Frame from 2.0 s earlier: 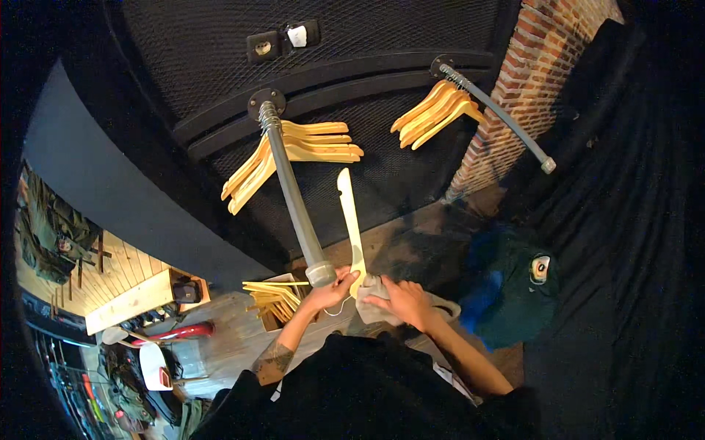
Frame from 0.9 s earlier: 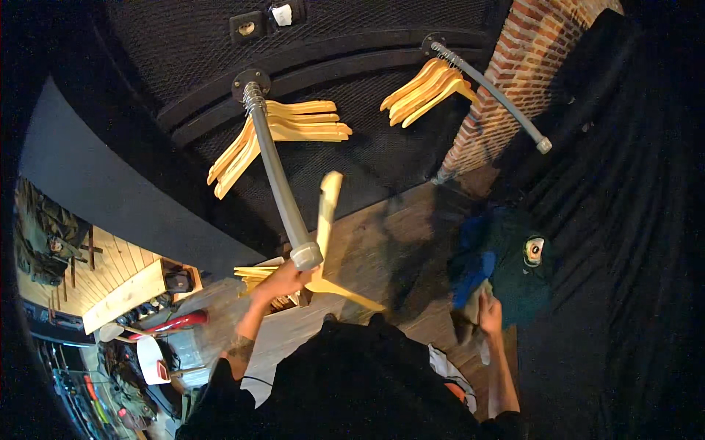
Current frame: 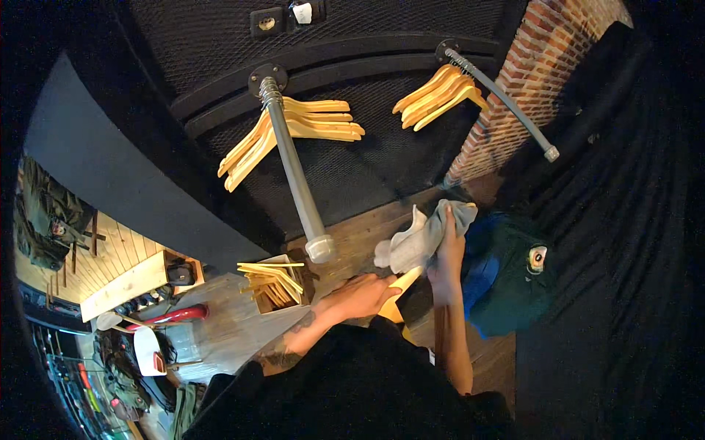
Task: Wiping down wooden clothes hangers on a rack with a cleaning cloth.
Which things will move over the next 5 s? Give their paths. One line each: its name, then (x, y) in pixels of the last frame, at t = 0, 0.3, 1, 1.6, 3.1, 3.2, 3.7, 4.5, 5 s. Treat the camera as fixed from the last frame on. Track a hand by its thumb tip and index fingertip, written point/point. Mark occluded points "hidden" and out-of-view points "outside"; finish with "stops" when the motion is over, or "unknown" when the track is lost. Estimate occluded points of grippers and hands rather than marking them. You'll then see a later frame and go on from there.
gray cleaning cloth: (424, 236) (433, 223) (415, 257) (387, 283) (372, 308) (389, 304) (437, 302) (380, 293) (455, 293)
wooden clothes hanger: (389, 302) (390, 300) (350, 282) (370, 262) (349, 324) (341, 317) (326, 301) (349, 258) (291, 231)
left hand: (399, 290)/(392, 285) (399, 286)/(392, 280) (347, 270)/(351, 271) (351, 274)/(340, 275) (326, 308)/(333, 274) (319, 305)/(325, 272) (304, 286)/(300, 272) (321, 267)/(316, 273) (277, 240)/(265, 266)
right hand: (446, 211)/(439, 208) (459, 194)/(447, 194) (419, 271)/(418, 239) (383, 282)/(386, 258) (363, 316)/(376, 321) (380, 321)/(397, 323) (444, 309)/(449, 301) (390, 307)/(399, 286) (458, 306)/(463, 290)

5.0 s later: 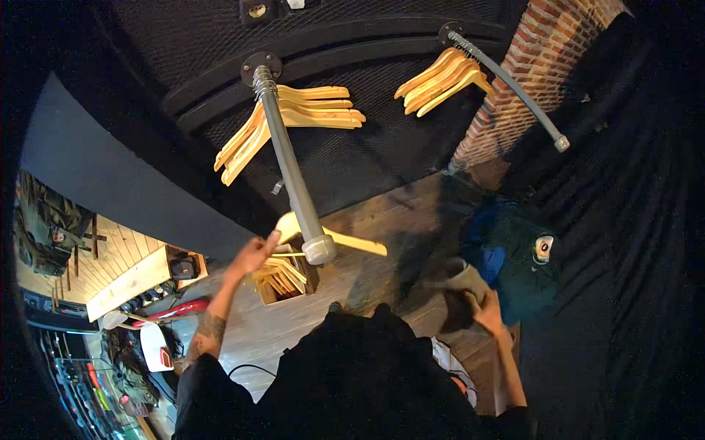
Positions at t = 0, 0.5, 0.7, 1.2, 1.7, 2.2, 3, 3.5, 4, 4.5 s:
gray cleaning cloth: (460, 286) (378, 308) (402, 311) (379, 310) (310, 287) (331, 290) (330, 261) (314, 282) (240, 288) (238, 294)
wooden clothes hanger: (291, 224) (335, 267) (293, 278) (284, 291) (246, 301) (273, 273) (289, 254) (277, 259) (270, 258) (270, 258)
left hand: (276, 235)/(265, 260) (310, 272)/(295, 296) (280, 290)/(271, 314) (264, 300)/(259, 323) (231, 308)/(226, 327) (223, 301)/(242, 315) (260, 326)/(273, 334) (265, 326)/(274, 333) (233, 294)/(227, 287) (231, 293)/(233, 288)
right hand: (464, 300)/(468, 283) (408, 309)/(406, 303) (422, 312)/(418, 305) (356, 312)/(350, 289) (312, 291)/(307, 271) (332, 279)/(330, 273) (324, 255)/(325, 256) (302, 282)/(311, 276) (246, 280)/(259, 286) (229, 296)/(248, 268)

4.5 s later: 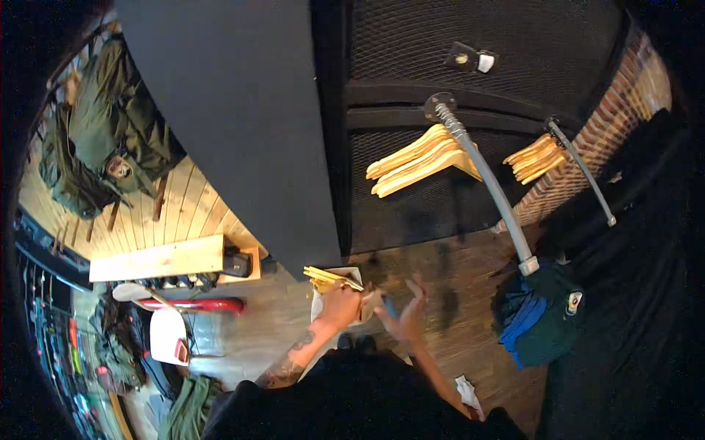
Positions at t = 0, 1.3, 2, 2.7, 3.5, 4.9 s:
gray cleaning cloth: (372, 305) (388, 332) (437, 318) (506, 301) (522, 299) (507, 314)
wooden clothes hanger: (455, 159) (455, 159) (455, 159) (451, 158) (501, 232) (488, 266)
left hand: (365, 303)/(366, 298) (406, 321)/(413, 306) (467, 246)/(465, 244) (434, 156)/(441, 154) (489, 217)/(494, 221) (494, 249)/(487, 255)
right hand: (380, 305)/(408, 280) (419, 332)/(418, 328) (453, 320)/(444, 319) (507, 295)/(498, 295) (528, 291)/(521, 290) (509, 312)/(506, 321)

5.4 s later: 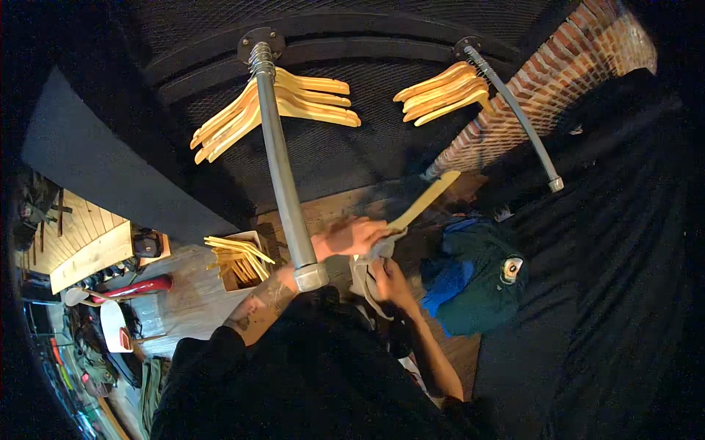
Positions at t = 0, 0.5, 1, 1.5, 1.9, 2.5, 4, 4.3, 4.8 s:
gray cleaning cloth: (369, 275) (378, 302) (358, 274) (382, 304) (438, 299) (384, 272) (383, 318) (381, 312) (377, 313)
wooden clothes hanger: (377, 241) (338, 214) (374, 246) (345, 233) (347, 228) (375, 258) (335, 232) (350, 248) (344, 239)
left hand: (380, 239)/(382, 234) (351, 186)/(345, 189) (380, 239)/(385, 232) (357, 209)/(354, 201) (341, 231)/(345, 208) (382, 258)/(382, 250) (346, 211)/(337, 225) (361, 230)/(349, 243) (357, 219)/(342, 234)
right hand: (374, 261)/(370, 270) (374, 299)/(377, 314) (371, 258)/(367, 266) (384, 305)/(383, 311) (439, 299)/(436, 301) (392, 269)/(399, 268) (387, 315)/(392, 321) (388, 313)/(393, 317) (380, 306)/(385, 309)

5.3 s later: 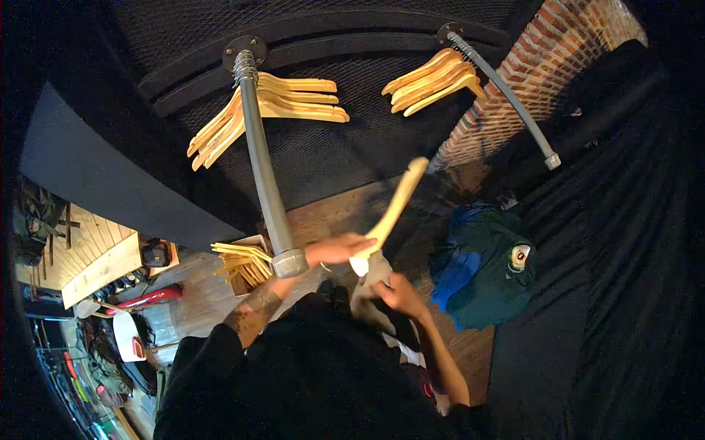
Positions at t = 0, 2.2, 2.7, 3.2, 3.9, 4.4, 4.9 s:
gray cleaning cloth: (371, 291) (387, 292) (430, 262) (368, 247) (385, 275) (392, 261) (378, 266)
wooden clothes hanger: (361, 260) (343, 245) (346, 245) (371, 236) (372, 251) (399, 276) (369, 256)
left hand: (369, 241)/(371, 244) (351, 228)/(341, 213) (350, 259)/(345, 256) (360, 245)/(366, 246) (367, 234)/(366, 265) (391, 271)/(382, 285) (365, 262)/(361, 283)
right hand: (375, 285)/(377, 289) (400, 309)/(400, 289) (474, 271)/(465, 268) (387, 271)/(377, 243) (404, 283)/(392, 259) (408, 261)/(412, 235) (390, 274)/(391, 256)

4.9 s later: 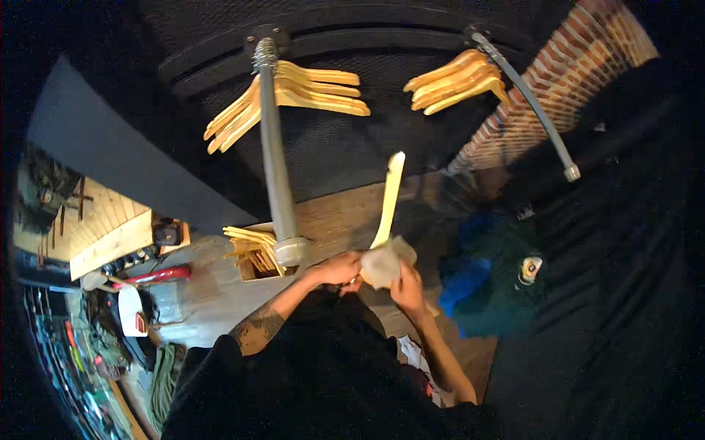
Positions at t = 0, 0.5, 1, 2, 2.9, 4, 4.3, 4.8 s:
gray cleaning cloth: (386, 264) (350, 303) (309, 327) (245, 229) (249, 265) (401, 247) (426, 260) (426, 259)
wooden clothes hanger: (377, 253) (281, 288) (224, 307) (244, 234) (223, 228) hidden hidden hidden
wooden clothes hanger: (272, 98) (272, 98) (272, 98) (272, 98) (272, 98) (275, 97) (284, 94) (314, 100)
left hand: (372, 258)/(367, 279) (278, 272)/(283, 297) (224, 295)/(233, 315) (221, 298)/(235, 303) (212, 274)/(220, 274) (257, 102)/(282, 103) (270, 98)/(290, 95) (302, 98)/(335, 102)
right hand: (397, 273)/(399, 254) (363, 300)/(361, 286) (310, 330)/(304, 313) (251, 229)/(254, 226) (244, 256)/(254, 254) (433, 249)/(412, 236) (452, 260)/(433, 249) (469, 266)/(448, 250)

